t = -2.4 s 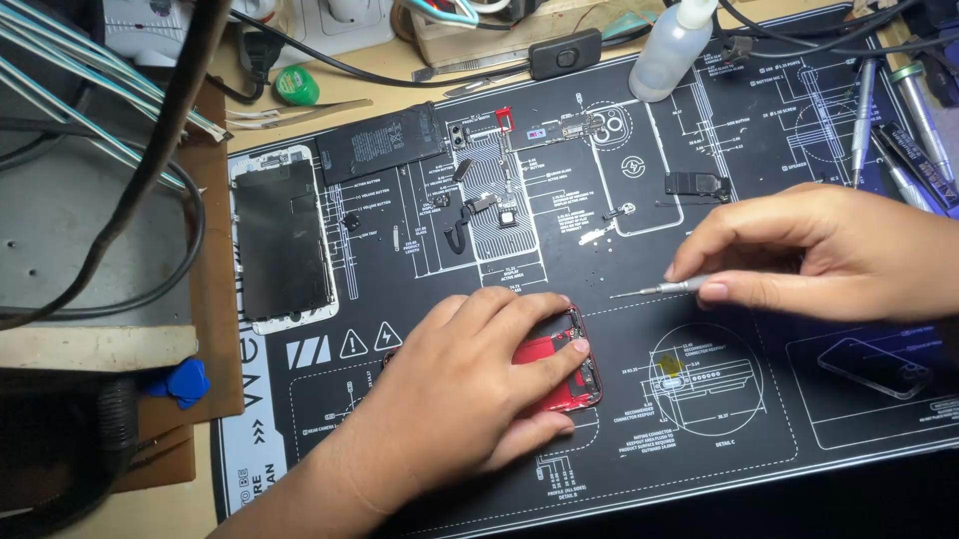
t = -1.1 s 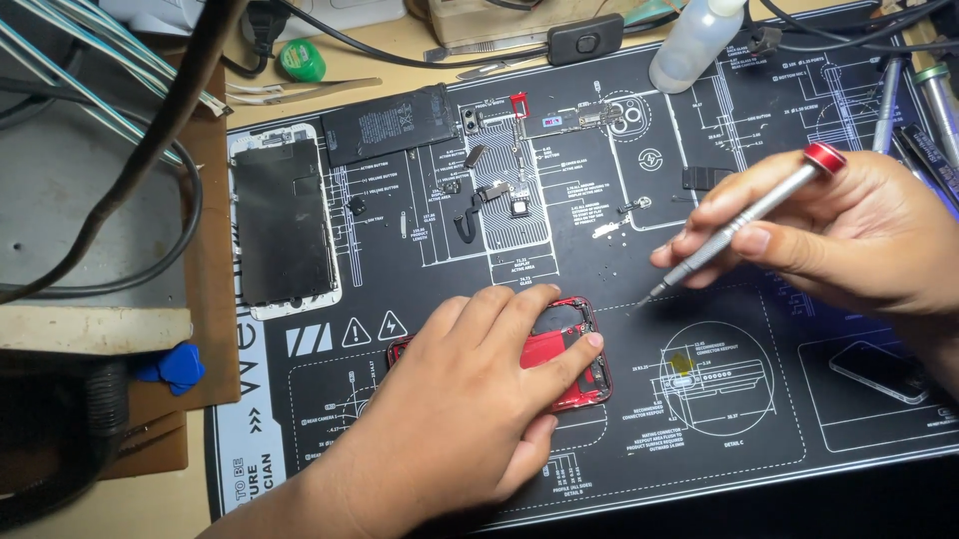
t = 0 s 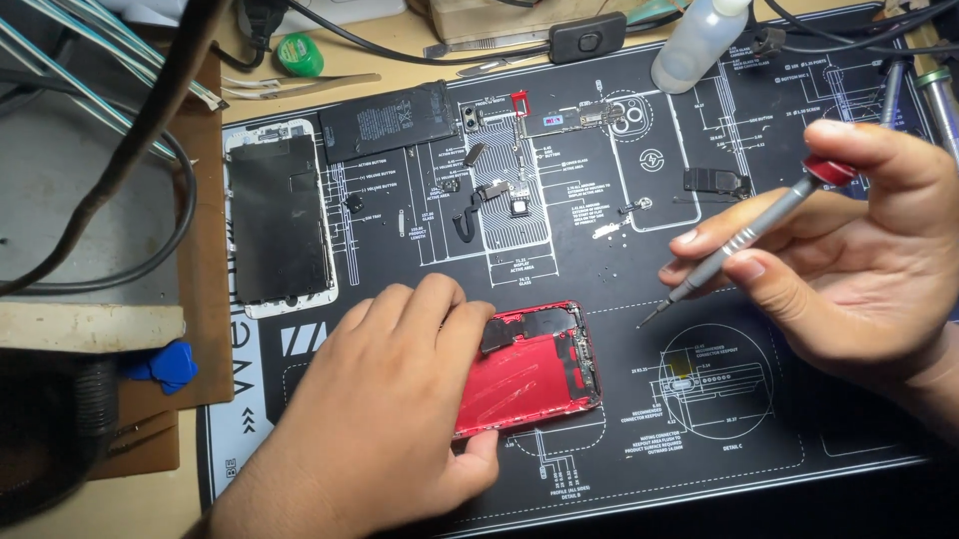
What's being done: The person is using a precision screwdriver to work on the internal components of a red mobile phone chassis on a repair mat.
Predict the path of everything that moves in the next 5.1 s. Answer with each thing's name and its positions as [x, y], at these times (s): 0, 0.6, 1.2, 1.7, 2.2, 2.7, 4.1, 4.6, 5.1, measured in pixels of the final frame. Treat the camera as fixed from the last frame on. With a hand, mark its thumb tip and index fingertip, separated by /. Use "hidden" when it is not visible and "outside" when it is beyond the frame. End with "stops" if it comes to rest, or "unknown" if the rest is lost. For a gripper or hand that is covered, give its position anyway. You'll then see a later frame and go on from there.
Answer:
red phone chassis: [502, 377] [525, 390] [532, 404] [535, 409] [486, 359] [487, 359] [485, 360] [483, 365] [491, 373]
silver precision screwdriver with red cap: [746, 238] [689, 377] [667, 404] [662, 403] [663, 398] [659, 402] [642, 404] [621, 422] [582, 446]
left hand: [490, 433]/[483, 319] [490, 437]/[522, 278] [505, 426]/[539, 278] [494, 411]/[547, 278] [497, 375]/[549, 283] [510, 375]/[553, 284] [485, 376]/[550, 284] [484, 355]/[551, 285] [518, 359]/[563, 292]
right hand: [742, 263]/[812, 148] [682, 390]/[633, 365] [714, 435]/[616, 388] [708, 432]/[613, 387] [708, 425]/[615, 382] [705, 435]/[612, 386] [677, 439]/[603, 388] [646, 489]/[589, 396] [589, 448]/[574, 511]

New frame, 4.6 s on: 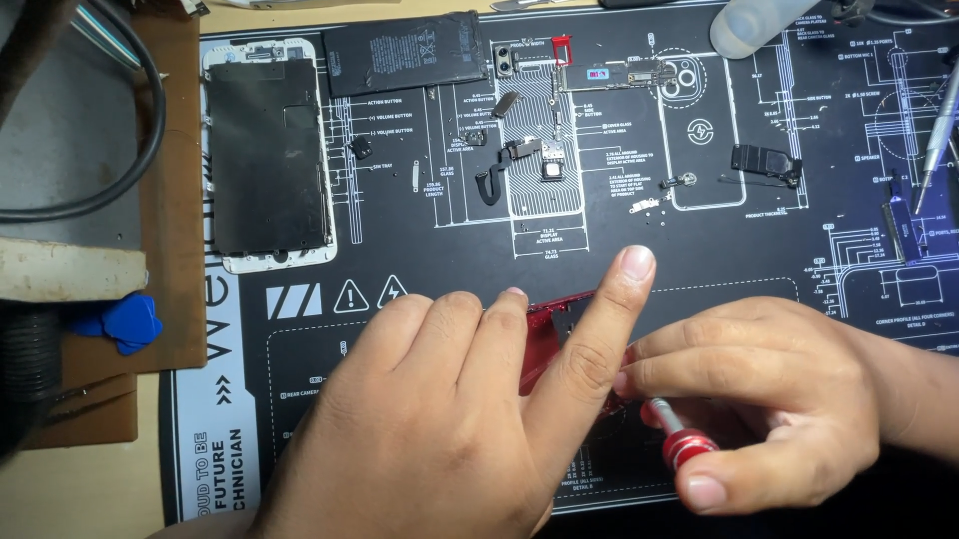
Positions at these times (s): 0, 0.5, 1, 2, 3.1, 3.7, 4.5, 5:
red phone chassis: [539, 347] [550, 358] [550, 354] [554, 352] [584, 389] [545, 356] stops
silver precision screwdriver with red cap: [665, 416] [629, 443] [636, 426] [621, 452] [867, 502] outside outside outside
left hand: [539, 335]/[632, 258] [583, 343]/[653, 267] [578, 343]/[660, 261] [563, 334]/[664, 258] [545, 437]/[615, 256] [546, 449]/[540, 289] [548, 457]/[530, 306] [544, 455]/[516, 313]
right hand: [693, 492]/[628, 385] [632, 443]/[624, 517] [654, 442]/[636, 494] [620, 495]/[613, 527] [798, 449]/outside outside outside [943, 109]/outside

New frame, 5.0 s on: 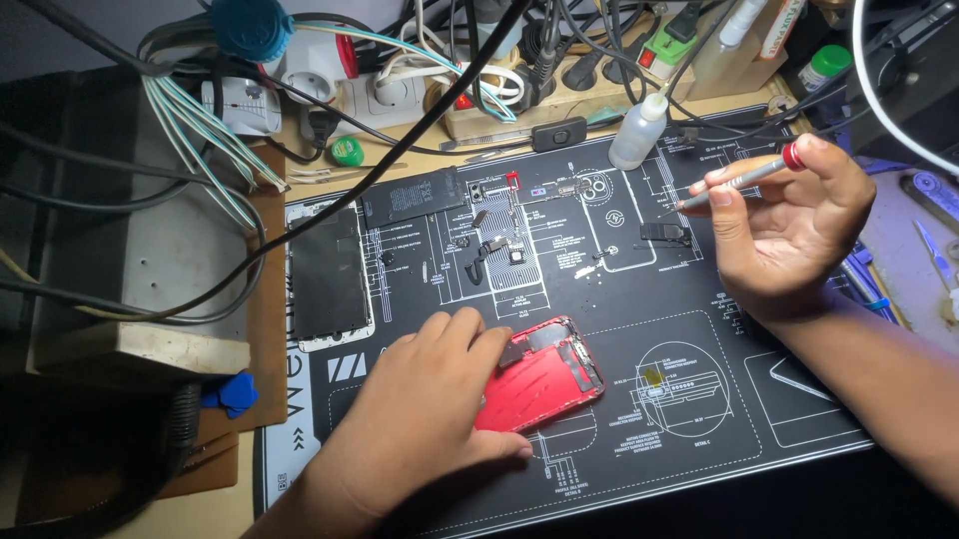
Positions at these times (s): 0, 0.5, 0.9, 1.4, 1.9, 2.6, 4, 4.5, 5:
silver precision screwdriver with red cap: [737, 183] [735, 189] [672, 211] [663, 210] [665, 204] [669, 200] [655, 215] stops
left hand: [533, 463]/[497, 355] [556, 471]/[483, 384] [552, 470]/[483, 379] [538, 453]/[478, 379] [532, 441]/[470, 369] [532, 443]/[473, 360] stops
right hand: [722, 190]/[799, 155] [714, 196]/[799, 153] [656, 212]/[700, 145] [646, 212]/[693, 146] [650, 208]/[698, 145] [667, 201]/[711, 138] [647, 218]/[676, 151] stops

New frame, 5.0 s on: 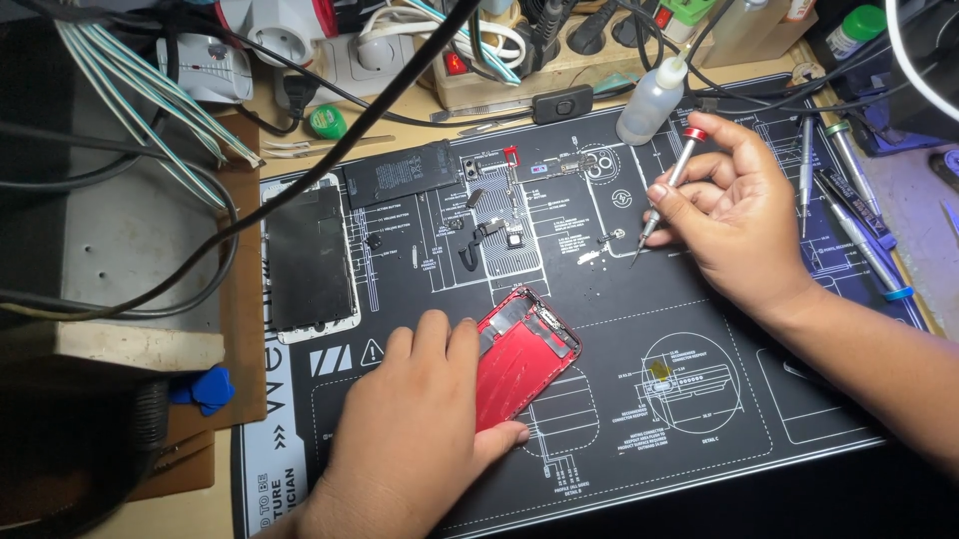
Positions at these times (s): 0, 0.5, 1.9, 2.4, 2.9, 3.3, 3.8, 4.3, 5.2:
red phone chassis: [508, 371] [509, 371] [513, 386] [514, 386] [513, 387] [514, 387] [516, 387] [511, 390] [504, 414]
silver precision screwdriver with red cap: [667, 192] [665, 195] [581, 325] [580, 328] [583, 330] [579, 327] [580, 335] [539, 390] [540, 373]
left hand: [532, 442]/[466, 346] [529, 440]/[469, 340] [499, 429]/[495, 275] [502, 426]/[496, 276] [501, 428]/[496, 277] [499, 424]/[496, 277] [501, 426]/[499, 280] [514, 438]/[498, 276] [492, 436]/[503, 297]
right hand: [657, 192]/[691, 122] [659, 193]/[693, 119] [586, 330]/[606, 319] [583, 336]/[599, 322] [587, 336]/[606, 323] [581, 334]/[600, 321] [578, 341]/[593, 337] [536, 421]/[529, 422] [553, 394]/[539, 394]

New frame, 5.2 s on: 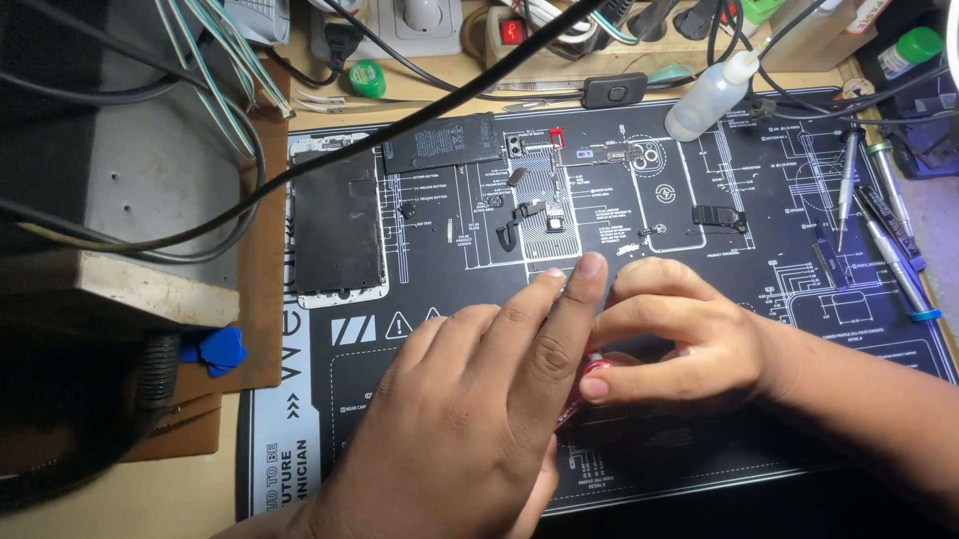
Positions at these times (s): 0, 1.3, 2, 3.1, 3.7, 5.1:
red phone chassis: [571, 398] [565, 397] [553, 367] [548, 362] stops
silver precision screwdriver with red cap: [593, 361] [624, 389] [868, 196] [842, 156] [759, 226] [752, 222]
left hand: [545, 421]/[590, 273] [551, 442]/[588, 275] [526, 438]/[567, 280] [516, 420]/[558, 284] [514, 431]/[559, 280] [512, 431]/[553, 278]
right hand: [604, 383]/[593, 381] [626, 389]/[635, 419] [869, 203]/outside [841, 150]/[920, 115] [756, 219]/[809, 163] [751, 215]/[797, 154]

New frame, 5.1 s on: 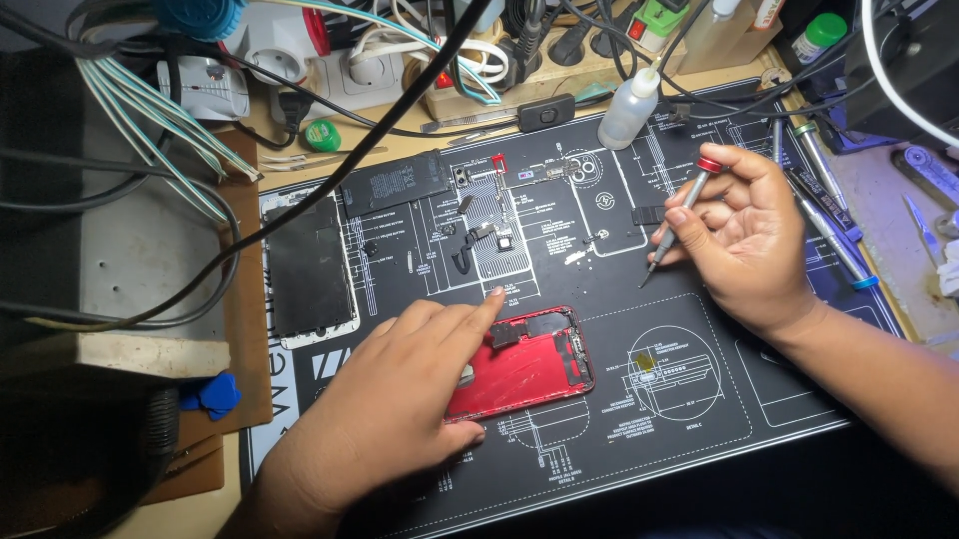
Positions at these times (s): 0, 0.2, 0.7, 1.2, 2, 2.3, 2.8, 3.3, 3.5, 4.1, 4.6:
silver precision screwdriver with red cap: [677, 222] [680, 220] [673, 222] [675, 218] [678, 216] [677, 216] [683, 217] [658, 349] [630, 350] [622, 340] [608, 358]
right hand: [675, 215]/[706, 155] [678, 207]/[710, 150] [667, 210]/[692, 152] [669, 208]/[694, 149] [676, 202]/[703, 144] [677, 202]/[703, 145] [682, 204]/[715, 145] [648, 355]/[688, 338] [623, 357]/[660, 344] [615, 349]/[648, 331] [624, 369]/[620, 367]

